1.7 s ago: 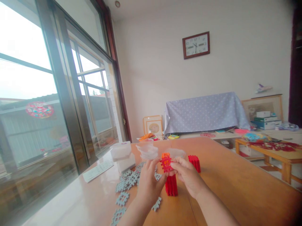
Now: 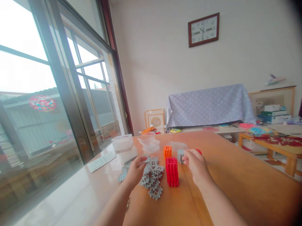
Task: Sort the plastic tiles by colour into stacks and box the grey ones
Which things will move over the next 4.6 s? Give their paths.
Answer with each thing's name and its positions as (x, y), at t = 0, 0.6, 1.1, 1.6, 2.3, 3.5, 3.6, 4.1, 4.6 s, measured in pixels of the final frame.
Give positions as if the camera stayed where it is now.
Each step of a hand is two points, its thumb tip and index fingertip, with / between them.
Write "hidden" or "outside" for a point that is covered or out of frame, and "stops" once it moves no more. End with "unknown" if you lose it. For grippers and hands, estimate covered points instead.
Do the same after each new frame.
red plastic tile: hidden hidden (137, 165) (141, 166) (141, 165) (150, 174) stops
left hand: (144, 164)/(147, 160) (137, 169)/(140, 168) (135, 165)/(138, 163) (142, 171)/(140, 170) (143, 172)/(139, 165) (143, 176)/(143, 174) (144, 176)/(144, 174) (141, 166)/(141, 165) (129, 163)/(128, 170)

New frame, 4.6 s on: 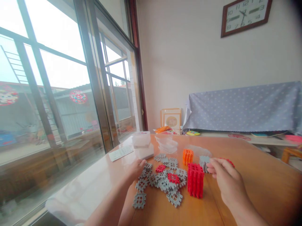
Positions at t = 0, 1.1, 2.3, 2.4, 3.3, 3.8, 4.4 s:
red plastic tile: (174, 178) hidden (188, 160) (186, 162) (187, 177) (188, 177) (197, 166)
right hand: (211, 160)/(211, 162) (212, 159)/(211, 161) (196, 164)/(196, 158) (194, 165)/(194, 161) (195, 184)/(189, 167) (197, 183)/(191, 170) (206, 168)/(204, 161)

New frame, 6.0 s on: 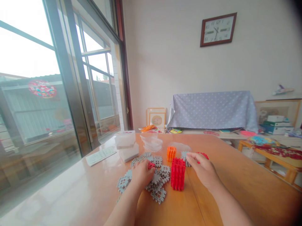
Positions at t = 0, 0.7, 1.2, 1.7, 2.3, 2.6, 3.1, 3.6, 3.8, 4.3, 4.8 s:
red plastic tile: (151, 166) (147, 163) (170, 157) (177, 165) (171, 162) (175, 160) (179, 158) hidden hidden hidden hidden
pile of loose grey tiles: (152, 176) (152, 176) (152, 176) (152, 176) (152, 176) (152, 176) (152, 176) (152, 176) (152, 176) (139, 176) (144, 178)
left hand: (152, 168)/(150, 167) (147, 165)/(145, 158) (168, 170)/(162, 151) (171, 165)/(170, 167) (164, 162)/(163, 165) (165, 162)/(164, 164) (166, 165)/(165, 164) (162, 171)/(165, 168) (165, 179)/(171, 176) (152, 171)/(155, 171) (141, 163)/(141, 160)
right hand: (188, 157)/(186, 155) (191, 155)/(188, 155) (181, 164)/(179, 157) (179, 167)/(175, 158) (176, 169)/(175, 154) (180, 167)/(179, 154) (184, 164)/(182, 156) (189, 158)/(186, 154) (190, 157)/(187, 154) stops

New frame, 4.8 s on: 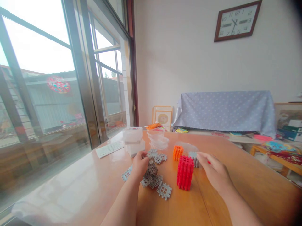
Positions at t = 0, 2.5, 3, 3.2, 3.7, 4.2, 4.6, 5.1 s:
pile of loose grey tiles: (150, 174) (142, 172) (142, 172) (142, 172) (142, 172) (142, 172) (141, 170) (141, 174)
left hand: (147, 159)/(148, 156) (165, 166)/(169, 165) (160, 173)/(167, 167) (167, 180)/(166, 171) (173, 184)/(172, 176) (171, 166)/(169, 162) (166, 167)/(163, 165) (157, 162)/(157, 159)
right hand: (200, 157)/(197, 155) (215, 172)/(203, 169) (212, 180)/(202, 175) (212, 181)/(201, 175) (211, 182)/(200, 177) (210, 180)/(198, 177) (208, 180)/(198, 180) (211, 183)/(201, 182)

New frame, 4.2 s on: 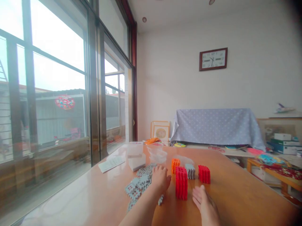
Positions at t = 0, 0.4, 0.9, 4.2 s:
left hand: (170, 176)/(169, 173) (166, 178)/(164, 177) (158, 174)/(158, 172) unknown

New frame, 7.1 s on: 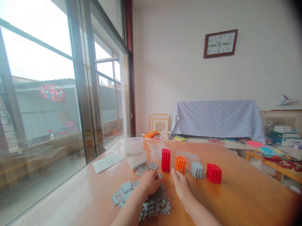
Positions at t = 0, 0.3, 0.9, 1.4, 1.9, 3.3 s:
pile of loose grey tiles: (146, 196) (150, 196) (147, 197) (153, 210) (170, 206) (163, 209)
left hand: (160, 180)/(158, 183) (149, 168)/(150, 172) (139, 172)/(141, 173) (149, 177)/(152, 177) (170, 181)/(172, 184) (156, 190)/(149, 186)
right hand: (174, 170)/(170, 177) (163, 169)/(161, 174) (144, 170)/(144, 170) (153, 182)/(154, 179) (178, 190)/(180, 187) (186, 218)/(179, 197)

